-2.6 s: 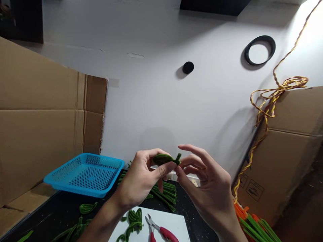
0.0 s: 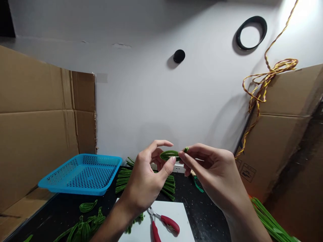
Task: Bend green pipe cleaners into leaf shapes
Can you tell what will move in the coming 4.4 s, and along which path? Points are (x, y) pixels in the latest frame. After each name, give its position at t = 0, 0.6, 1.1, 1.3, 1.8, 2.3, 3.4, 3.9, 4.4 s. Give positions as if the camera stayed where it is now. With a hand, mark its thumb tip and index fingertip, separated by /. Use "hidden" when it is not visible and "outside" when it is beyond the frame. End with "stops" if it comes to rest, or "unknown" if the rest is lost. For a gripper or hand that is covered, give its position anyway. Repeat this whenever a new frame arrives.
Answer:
green pipe cleaner leaf: (171, 155) (175, 173) (178, 163) (176, 168) (173, 168) (162, 158) (156, 150) (158, 149) (152, 149)
left hand: (178, 156)/(175, 149) (180, 177)/(181, 179) (182, 167)/(184, 163) (182, 162)/(183, 161) (183, 158)/(180, 167) (179, 157)/(176, 160) (172, 152)/(169, 157) (172, 155)/(171, 158) (168, 152)/(166, 162)
right hand: (178, 158)/(182, 162) (179, 168)/(183, 180) (177, 160)/(180, 164) (175, 162)/(178, 158) (178, 154)/(181, 132) (175, 157)/(172, 143) (178, 159)/(171, 150) (177, 157)/(168, 158) (172, 157)/(164, 159)

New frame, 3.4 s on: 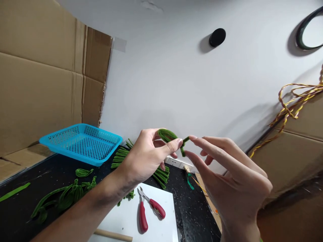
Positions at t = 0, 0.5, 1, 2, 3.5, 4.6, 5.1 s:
green pipe cleaner leaf: (170, 136) (172, 136) (167, 133) (169, 136) (169, 133) (168, 150) (180, 141)
left hand: (190, 143)/(181, 147) (189, 146)/(185, 148) (187, 141)/(180, 151) (180, 145)/(178, 149) (190, 145)/(178, 149) (160, 141)/(177, 147) (177, 134)/(178, 148)
right hand: (192, 152)/(190, 140) (191, 149)/(183, 148) (187, 148)/(178, 147) (184, 145)/(179, 154) (185, 146)/(182, 147) (181, 143)/(176, 152) (193, 147)/(189, 146)

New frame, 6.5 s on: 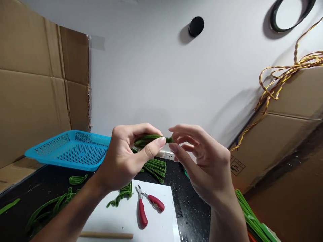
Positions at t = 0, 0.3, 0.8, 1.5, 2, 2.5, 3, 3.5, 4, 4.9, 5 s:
green pipe cleaner leaf: (150, 140) (148, 137) (154, 143) (148, 135) (151, 134) (151, 133) (151, 133) (145, 135) (147, 137) (151, 141) (152, 144)
left hand: (168, 140)/(165, 148) (166, 137)/(162, 149) (163, 144)/(165, 148) (169, 137)/(165, 145) (164, 138)/(164, 139) (154, 140)/(162, 139) (168, 132)/(168, 140) (165, 137)/(162, 140) (154, 139)/(160, 141) (175, 151)/(166, 147) (176, 153)/(165, 147)
right hand: (172, 143)/(169, 136) (171, 147)/(169, 145) (171, 139)/(172, 147) (172, 140)/(164, 138) (170, 139)/(164, 141) (160, 140)/(160, 141) (178, 137)/(173, 137) (173, 141)/(166, 142) (159, 145)/(159, 145) (168, 143)/(167, 159) (168, 141)/(169, 160)

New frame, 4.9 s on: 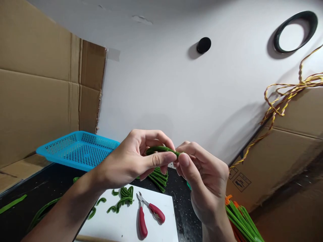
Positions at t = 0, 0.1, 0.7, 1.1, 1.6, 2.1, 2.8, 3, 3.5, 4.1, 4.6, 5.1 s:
green pipe cleaner leaf: (160, 150) (161, 152) (177, 142) (174, 146) (174, 150) (172, 152) (173, 147) (173, 147) (170, 141) (169, 136) (169, 137) (168, 140)
left hand: (184, 162)/(175, 156) (185, 164)/(174, 157) (179, 148)/(177, 144) (179, 154)/(173, 167) (179, 148)/(174, 152) (178, 154)/(173, 158) (171, 145)/(169, 153) (172, 145)/(168, 152) (169, 148)/(166, 146) (173, 143)/(167, 146) (173, 146)/(172, 147) (165, 139)/(163, 148)
right hand: (177, 154)/(174, 168) (177, 152)/(176, 169) (189, 142)/(184, 148) (175, 144)/(174, 147) (173, 149)/(171, 143) (168, 152)/(170, 142) (168, 150)/(165, 148) (167, 151)/(164, 144) (164, 153)/(169, 136) (168, 149)/(169, 133) (175, 145)/(171, 134) (171, 151)/(165, 137)

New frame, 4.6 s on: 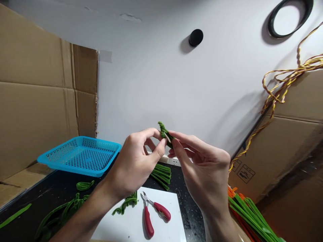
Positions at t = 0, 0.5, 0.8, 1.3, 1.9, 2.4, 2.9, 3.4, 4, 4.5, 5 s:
green pipe cleaner leaf: (166, 135) (166, 138) (166, 138) (167, 138) (165, 136) (163, 135) (164, 136) (165, 137) (169, 138) (172, 145) (177, 146)
left hand: (171, 143)/(170, 145) (162, 137)/(161, 146) (165, 138)/(166, 145) (166, 140)/(167, 148) (170, 144)/(170, 147) (170, 145)/(167, 148) (171, 145)/(171, 147) (172, 144)/(168, 146) (173, 142)/(171, 139) (177, 150)/(170, 144) (180, 145)/(177, 148)
right hand: (172, 142)/(167, 132) (169, 149)/(162, 135) (169, 149)/(162, 134) (170, 148)/(164, 138) (169, 144)/(166, 137) (168, 145)/(164, 139) (171, 143)/(166, 141) (171, 144)/(166, 142) (169, 145)/(167, 139) (168, 152)/(168, 148) (174, 143)/(173, 138)

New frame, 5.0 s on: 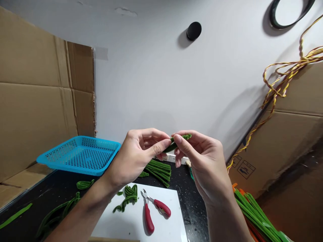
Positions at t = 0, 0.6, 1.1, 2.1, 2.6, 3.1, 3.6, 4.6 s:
green pipe cleaner leaf: (175, 143) (175, 140) (168, 139) (162, 151) (151, 147) (158, 138) (157, 134) (181, 137)
left hand: (177, 142)/(175, 144) (172, 135)/(173, 147) (164, 131)/(161, 147) (167, 137)/(152, 156) (157, 128)/(154, 149) (156, 141)/(163, 135) (168, 135)/(164, 141) (176, 147)/(171, 158)
right hand: (171, 139)/(170, 135) (182, 131)/(177, 141) (177, 134)/(171, 151) (164, 162)/(156, 169) (150, 158)/(142, 170) (155, 143)/(148, 154) (172, 137)/(174, 120) (190, 139)/(192, 136)

